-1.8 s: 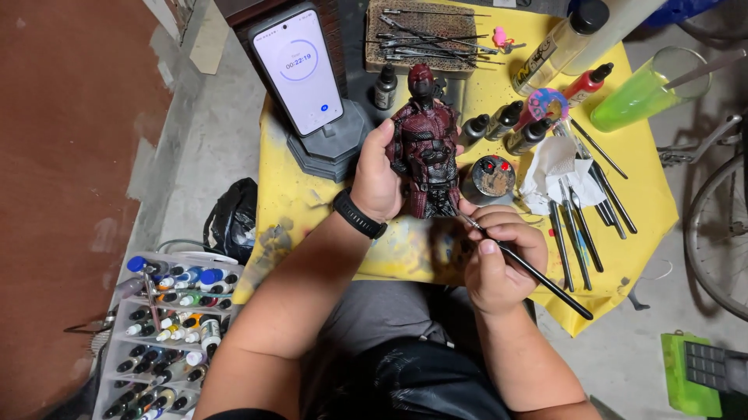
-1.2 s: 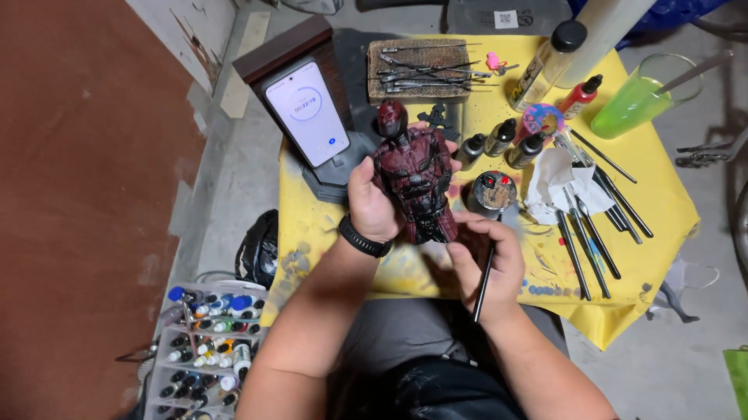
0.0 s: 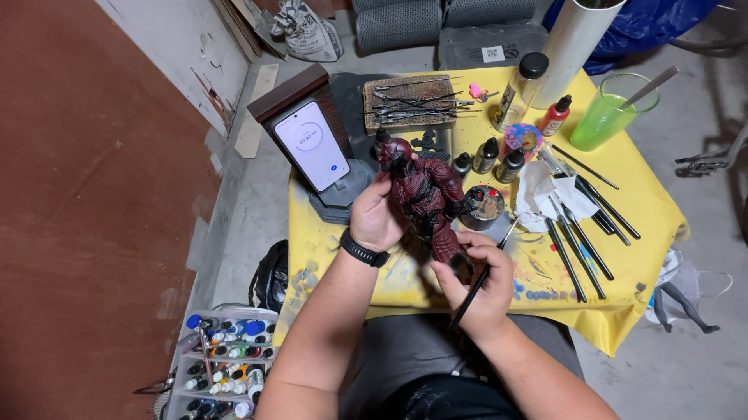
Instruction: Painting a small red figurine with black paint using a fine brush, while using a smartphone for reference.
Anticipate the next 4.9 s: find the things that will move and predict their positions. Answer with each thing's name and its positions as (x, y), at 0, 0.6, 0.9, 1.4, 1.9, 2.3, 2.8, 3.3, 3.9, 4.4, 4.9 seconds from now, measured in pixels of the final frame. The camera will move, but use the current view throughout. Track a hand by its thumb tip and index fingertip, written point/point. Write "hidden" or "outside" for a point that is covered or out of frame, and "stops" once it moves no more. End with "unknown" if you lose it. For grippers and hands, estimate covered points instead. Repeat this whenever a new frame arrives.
red and black figurine: (425, 196) (427, 198) (426, 204) (433, 198) (416, 218) (408, 228) (408, 227) (409, 225) (411, 215) stops
fine black paintbrush: (482, 278) (484, 282) (486, 285) (502, 283) (499, 294) (500, 305) (501, 303) (497, 300) (482, 290) (479, 285) (469, 287)
left hand: (395, 185)/(402, 155) (396, 183)/(402, 156) (404, 179)/(405, 168) (391, 184)/(402, 157) (360, 222)/(368, 191) (361, 236)/(359, 202) (369, 231)/(364, 204) (365, 219)/(371, 196) (359, 212)/(373, 187) (369, 211)/(371, 184) (399, 227)/(383, 185)
right hand: (437, 264)/(477, 253) (437, 267)/(479, 257) (433, 268)/(475, 260) (458, 265)/(495, 255) (479, 271)/(484, 255) (479, 273)/(474, 261) (479, 271)/(473, 262) (473, 274)/(475, 265) (455, 269)/(467, 261) (449, 262)/(467, 254) (431, 272)/(459, 264)

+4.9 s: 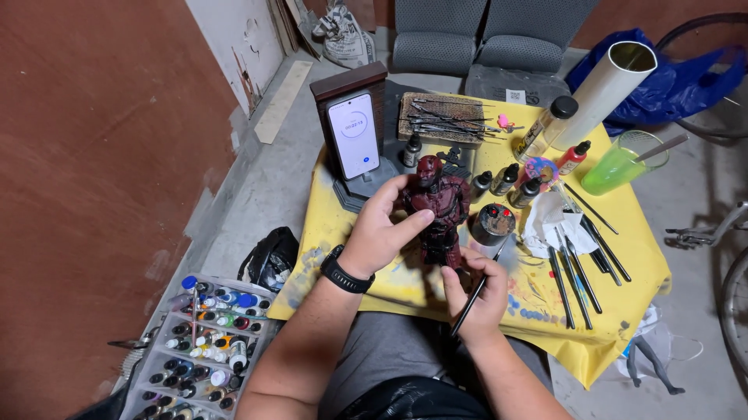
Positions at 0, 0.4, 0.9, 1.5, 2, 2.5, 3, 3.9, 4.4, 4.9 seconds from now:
red and black figurine: (438, 210) (432, 216) (431, 218) (432, 226) (430, 224) (428, 222) (427, 222) (422, 233) (419, 236) (432, 199)
fine black paintbrush: (479, 287) (475, 288) (473, 290) (469, 294) (467, 295) (466, 293) (466, 296) (476, 303) (484, 302) (517, 300)
left hand: (434, 214)/(426, 175) (436, 222)/(425, 175) (438, 225)/(426, 184) (449, 239)/(416, 210) (446, 236)/(410, 210) (445, 235)/(412, 206) (437, 237)/(416, 206) (411, 245)/(413, 196) (404, 251)/(412, 202) (440, 208)/(424, 171)
right hand: (446, 267)/(474, 265) (439, 269)/(467, 266) (438, 272)/(463, 268) (444, 279)/(457, 271) (443, 278)/(454, 271) (443, 278)/(455, 271) (434, 278)/(454, 272) (433, 285)/(467, 280) (436, 287)/(468, 285) (493, 274)/(515, 272)

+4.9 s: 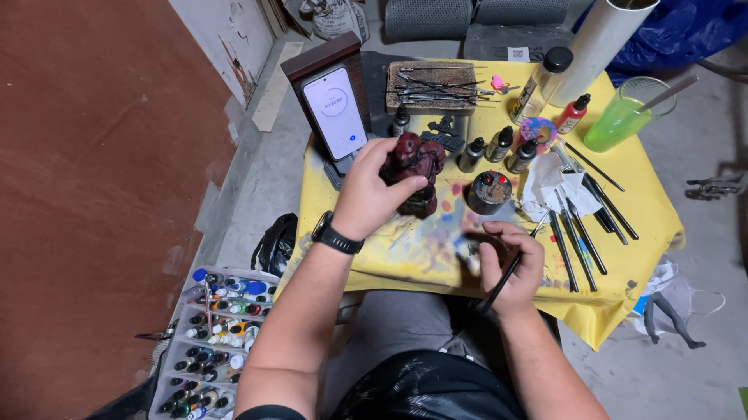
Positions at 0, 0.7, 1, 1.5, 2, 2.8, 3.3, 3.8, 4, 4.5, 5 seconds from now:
red and black figurine: (415, 173) (421, 169) (418, 171) (418, 169) (418, 171) (406, 223) stops
fine black paintbrush: (511, 268) (560, 265) (581, 247) (568, 239) (584, 233) (592, 236) (593, 238) (597, 251) (634, 256) (646, 274) (585, 268)
crumpled white tissue: (556, 189) (556, 189) (556, 189) (556, 189) (556, 189) (556, 189) (556, 189) (556, 189) (556, 189) (556, 208) (555, 213)
left hand: (424, 181)/(405, 144) (433, 179)/(418, 143) (428, 185)/(416, 146) (426, 183)/(415, 145) (425, 179)/(414, 143) (423, 205)/(411, 202) (423, 201)/(408, 192) (533, 280)/(527, 242) (549, 229)/(563, 200) (532, 230)/(535, 236) (520, 243)/(528, 238)
right hand: (485, 244)/(507, 240) (539, 235)/(551, 235) (561, 228)/(565, 223) (557, 231)/(554, 224) (567, 222)/(564, 223) (574, 222)/(569, 225) (576, 224)/(570, 225) (586, 237)/(582, 229) (619, 240)/(614, 233) (636, 264)/(628, 255) (575, 262)/(572, 253)

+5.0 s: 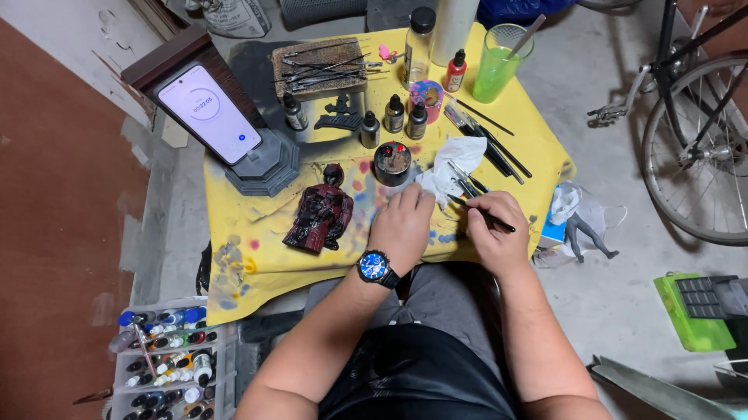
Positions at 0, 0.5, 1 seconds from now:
fine black paintbrush: (483, 213) (491, 200) (498, 186)
right hand: (473, 210)/(469, 202) (480, 197)/(473, 192) (487, 187)/(480, 185)

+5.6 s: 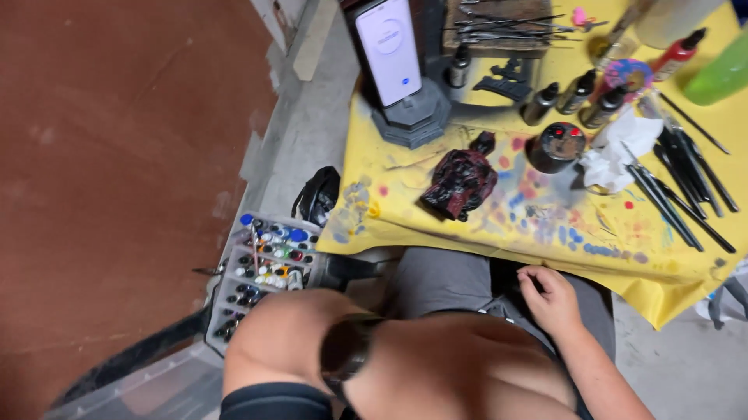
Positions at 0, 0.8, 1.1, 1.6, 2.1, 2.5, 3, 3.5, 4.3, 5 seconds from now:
red and black figurine: (460, 180) (460, 180) (469, 177) (467, 175) (455, 165) (456, 144) (460, 148) (429, 132) (229, 137) (226, 146)
left hand: outside/(564, 408) (462, 220)/(427, 165) (470, 217)/(431, 163) (457, 209)/(432, 160) (438, 209)/(403, 184) (439, 200)/(404, 174) (456, 204)/(410, 166) (432, 182)/(390, 154) (251, 172)/(214, 180) (242, 182)/(207, 190)
right hand: (523, 277)/(519, 276) (526, 275)/(523, 271) (528, 273)/(525, 270) (529, 273)/(525, 269) (517, 272)/(514, 266) (492, 223)/(516, 171) (473, 221)/(505, 165) (484, 222)/(499, 174) (490, 279)/(488, 269) (495, 278)/(491, 266)

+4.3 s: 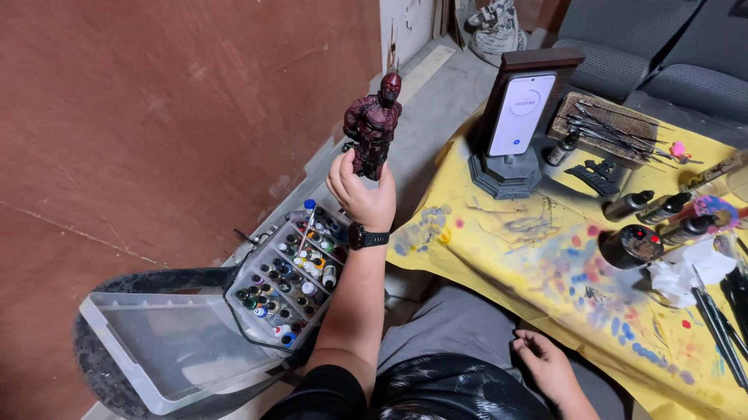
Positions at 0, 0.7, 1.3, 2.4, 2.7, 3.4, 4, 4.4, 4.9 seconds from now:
red and black figurine: (373, 126) (368, 132) (365, 127) (357, 123) (357, 123) (361, 124) (361, 122) (367, 121) (400, 131)
left hand: (375, 159)/(351, 153) (366, 164)/(344, 157) (377, 165)/(344, 156) (377, 163)/(342, 152) (378, 163)/(342, 152) (380, 164)/(346, 152) (378, 161)/(354, 148) (380, 163)/(350, 150) (390, 169)/(369, 155)

